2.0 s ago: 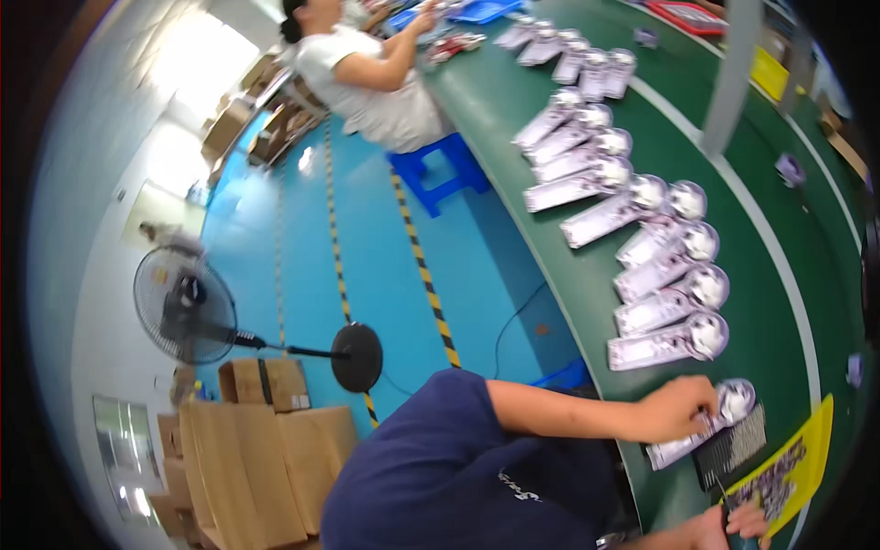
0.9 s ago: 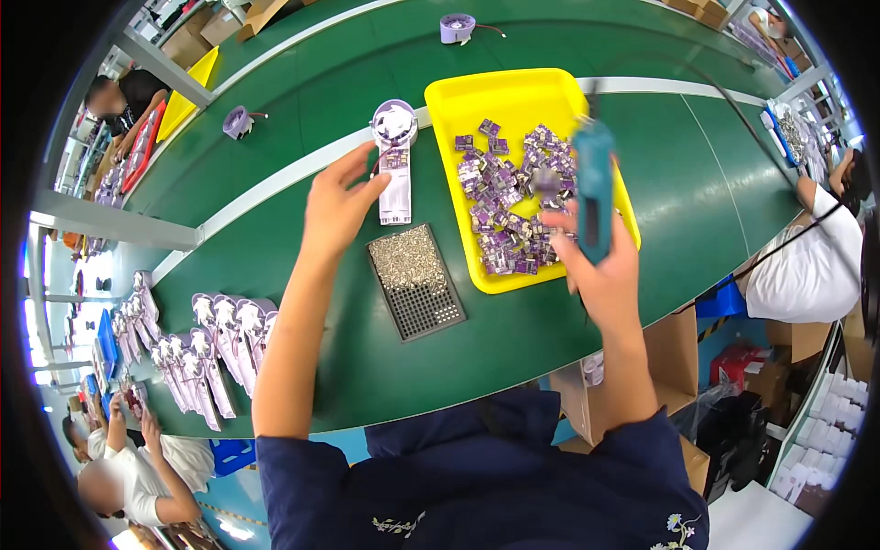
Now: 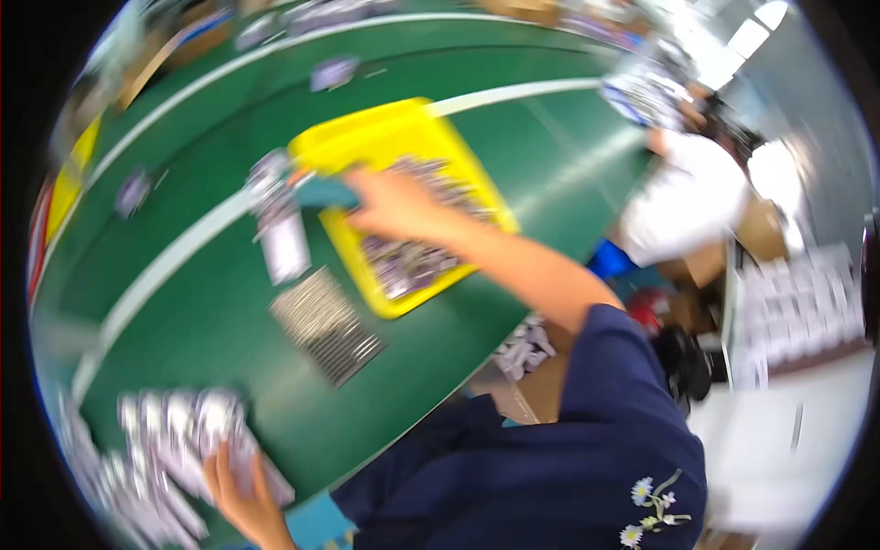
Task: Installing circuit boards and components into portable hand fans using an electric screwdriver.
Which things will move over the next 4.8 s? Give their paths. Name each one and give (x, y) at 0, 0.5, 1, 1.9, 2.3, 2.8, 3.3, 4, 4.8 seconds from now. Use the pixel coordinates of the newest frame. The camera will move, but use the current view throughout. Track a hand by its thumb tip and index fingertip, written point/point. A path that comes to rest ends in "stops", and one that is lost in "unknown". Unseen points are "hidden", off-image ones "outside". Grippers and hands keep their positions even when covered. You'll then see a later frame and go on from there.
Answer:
teal electric screwdriver: (333, 194) (347, 164) (456, 306) (397, 357) (381, 367) (416, 324) (416, 333) (404, 338) (376, 353)
lilac hand fan housing: (241, 443) (253, 435) (263, 424) (290, 419) (282, 413) (299, 377) (297, 393) (299, 410) (306, 410)
lilac hand fan housing: (190, 443) (190, 443) (202, 436) (234, 404) (236, 417) (251, 430) (245, 428) (254, 416) (250, 406)
small purple circuit board: hidden hidden (423, 366) hidden hidden hidden hidden (404, 367) hidden
left hand: (246, 460)/(217, 445) (246, 424)/(233, 417) (276, 418)/(270, 414) (283, 419)/(281, 419) (302, 429)/(294, 415) (324, 398)/(317, 389) (313, 410)/(307, 404) (295, 431)/(293, 413) (291, 410)/(289, 410)
right hand: (356, 219)/(352, 198) (361, 203)/(368, 174) (435, 365)/(429, 325) (405, 382)/(408, 347) (399, 391)/(388, 353) (408, 357)/(415, 329) (415, 359)/(415, 336) (408, 366)/(409, 343) (397, 379)/(389, 345)

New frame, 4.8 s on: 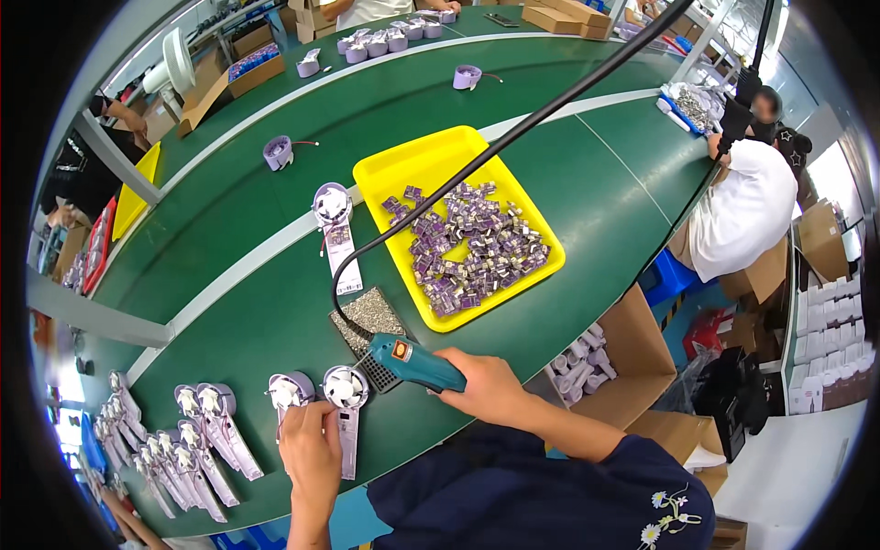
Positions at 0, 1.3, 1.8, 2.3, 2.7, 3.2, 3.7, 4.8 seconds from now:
teal electric screwdriver: (419, 366) (378, 386) (377, 396) (381, 375) (366, 388) (367, 414) (365, 394) (468, 332)
lilac hand fan housing: (346, 417) (378, 424) (384, 424) (383, 421) (379, 411) (374, 427) (376, 419) (371, 413)
left hand: (333, 416)/(330, 415) (357, 417)/(350, 414) (356, 419)/(346, 413) (354, 414)/(348, 414) (352, 411)/(346, 412) (343, 437)/(335, 437) (381, 426)/(359, 411) (381, 430)/(362, 411)
right hand: (438, 392)/(433, 359) (387, 422)/(380, 386) (395, 418)/(382, 389) (393, 412)/(387, 384) (395, 401)/(374, 374) (400, 426)/(370, 395) (388, 416)/(378, 390) (526, 386)/(430, 309)

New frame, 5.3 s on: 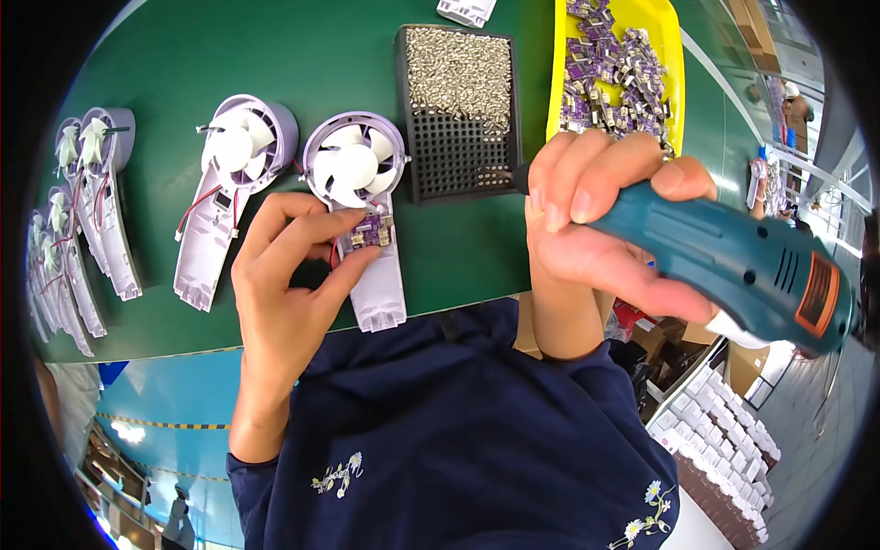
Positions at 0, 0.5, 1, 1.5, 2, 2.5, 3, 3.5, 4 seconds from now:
teal electric screwdriver: (708, 254) (705, 279) (624, 426) (615, 417) (546, 458) (659, 284) (669, 221) (522, 118) (411, 142)
lilac hand fan housing: (366, 224) (376, 222) (383, 219) (388, 220) (397, 211) (425, 211) (392, 205) (362, 209) (379, 219)
small purple circuit board: (370, 232) (381, 229) (387, 225) (390, 227) (397, 217) (392, 207) (387, 196) (383, 206) (380, 216)
left hand: (366, 253)/(353, 216) (380, 247)/(363, 213) (383, 242)/(367, 210) (388, 242)/(370, 212) (391, 237)/(381, 198) (426, 220)/(414, 189) (402, 209)/(387, 178) (361, 224)/(352, 197) (383, 223)/(373, 199)
right hand: (697, 347)/(683, 182) (681, 382)/(700, 205) (606, 525)/(629, 403) (599, 511)/(591, 368) (527, 515)/(488, 390) (668, 348)/(641, 232) (687, 248)/(647, 184) (447, 183)/(471, 131) (404, 200)/(429, 152)

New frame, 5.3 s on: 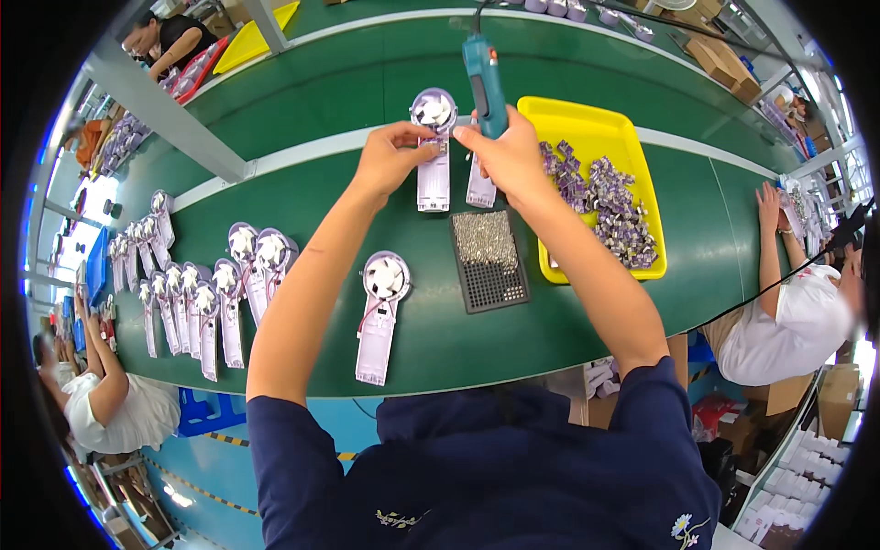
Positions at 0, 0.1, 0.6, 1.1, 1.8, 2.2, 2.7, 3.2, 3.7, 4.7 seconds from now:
teal electric screwdriver: (485, 91) (482, 97) (537, 119) (648, 268) (599, 196) (618, 184) (440, 290) (424, 291) (426, 285) (419, 286)
lilac hand fan housing: (433, 148) (441, 151) (444, 155) (449, 161) stops
lilac hand fan housing: (380, 315) (380, 315) (380, 315) (380, 315) (395, 314) (401, 311) (402, 319) (405, 335) (408, 337) (411, 322)
small purple circuit board: hidden hidden hidden hidden hidden (595, 212) (542, 244) (480, 281) (415, 318) (410, 317)
left hand: (435, 150)/(434, 136) (444, 150)/(442, 138) (448, 158)/(448, 137) (385, 344)/(364, 299) (390, 320)/(391, 312) (383, 303)/(378, 301) (394, 304)/(390, 294) (396, 306)/(392, 298) (397, 304)/(397, 297) (414, 327)/(405, 305)
right hand: (454, 132)/(469, 121) (454, 134)/(470, 124) (508, 144)/(516, 139) (622, 279)/(624, 266) (600, 232)/(606, 211) (589, 216)/(604, 199) (435, 323)/(443, 286) (421, 326)/(427, 289) (418, 322)/(430, 289) (430, 322)/(431, 292)

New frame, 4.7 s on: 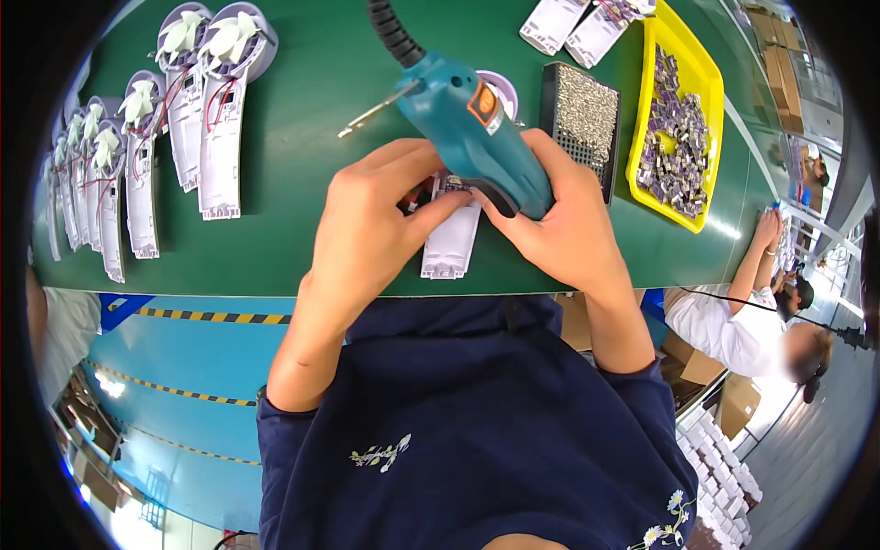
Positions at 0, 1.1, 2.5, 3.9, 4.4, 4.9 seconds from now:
teal electric screwdriver: (481, 140) (749, 257) (754, 302) (723, 265) (685, 257) (665, 264)
lilac hand fan housing: (459, 192) (493, 179) (507, 179) (506, 179) (476, 162) outside
small purple circuit board: (454, 183) (504, 185) (512, 186) (507, 185) (477, 169) outside
left hand: (456, 199)/(451, 163) (486, 203)/(487, 167) (503, 201)/(500, 168) (511, 200)/(508, 168) (472, 181)/(470, 142) outside
right hand: (483, 198)/(497, 156) (733, 329)/(753, 211) (742, 398)/(777, 258) (706, 360)/(714, 214) (692, 285)/(653, 234) (672, 285)/(635, 244)

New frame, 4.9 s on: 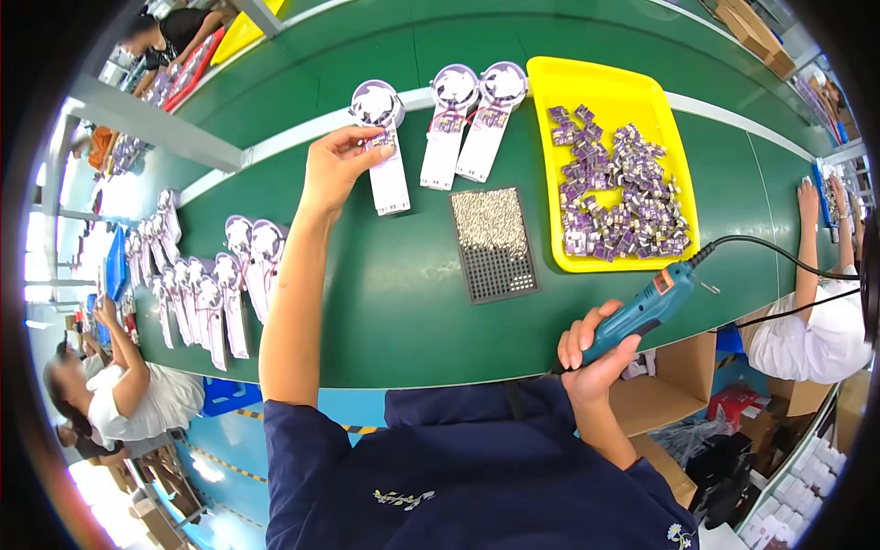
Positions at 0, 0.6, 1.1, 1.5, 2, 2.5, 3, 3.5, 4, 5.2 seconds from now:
teal electric screwdriver: (635, 318) (628, 310) (643, 314) (676, 230) (630, 124) (654, 123) (535, 228) (460, 231) (470, 234) (421, 250)
lilac hand fan housing: (382, 144) (398, 139) (411, 136) stops
lilac hand fan housing: (267, 261) (267, 261) (267, 261) (269, 271) (387, 284) (402, 283) (392, 289) (392, 291) (387, 290) (391, 298)
small purple circuit board: (381, 142) (397, 135) (410, 132) stops
small purple circuit board: hidden hidden hidden hidden hidden hidden (486, 295) (407, 288) (406, 294) (412, 295)
left hand: (388, 152)/(383, 133) (406, 147)/(402, 130) (327, 238)/(287, 206) (263, 278)/(263, 268) (371, 292)/(372, 283) (382, 297)/(383, 283) (381, 293)/(386, 279) (395, 302)/(398, 295) (390, 290)/(396, 294) (389, 289)/(387, 282)
right hand: (645, 337)/(601, 309) (639, 330)/(596, 301) (654, 328)/(617, 299) (629, 246)/(636, 229) (632, 163)/(636, 145) (638, 164)/(646, 151) (498, 275)/(511, 245) (416, 277)/(440, 252) (424, 297)/(436, 258) (419, 299)/(427, 269)

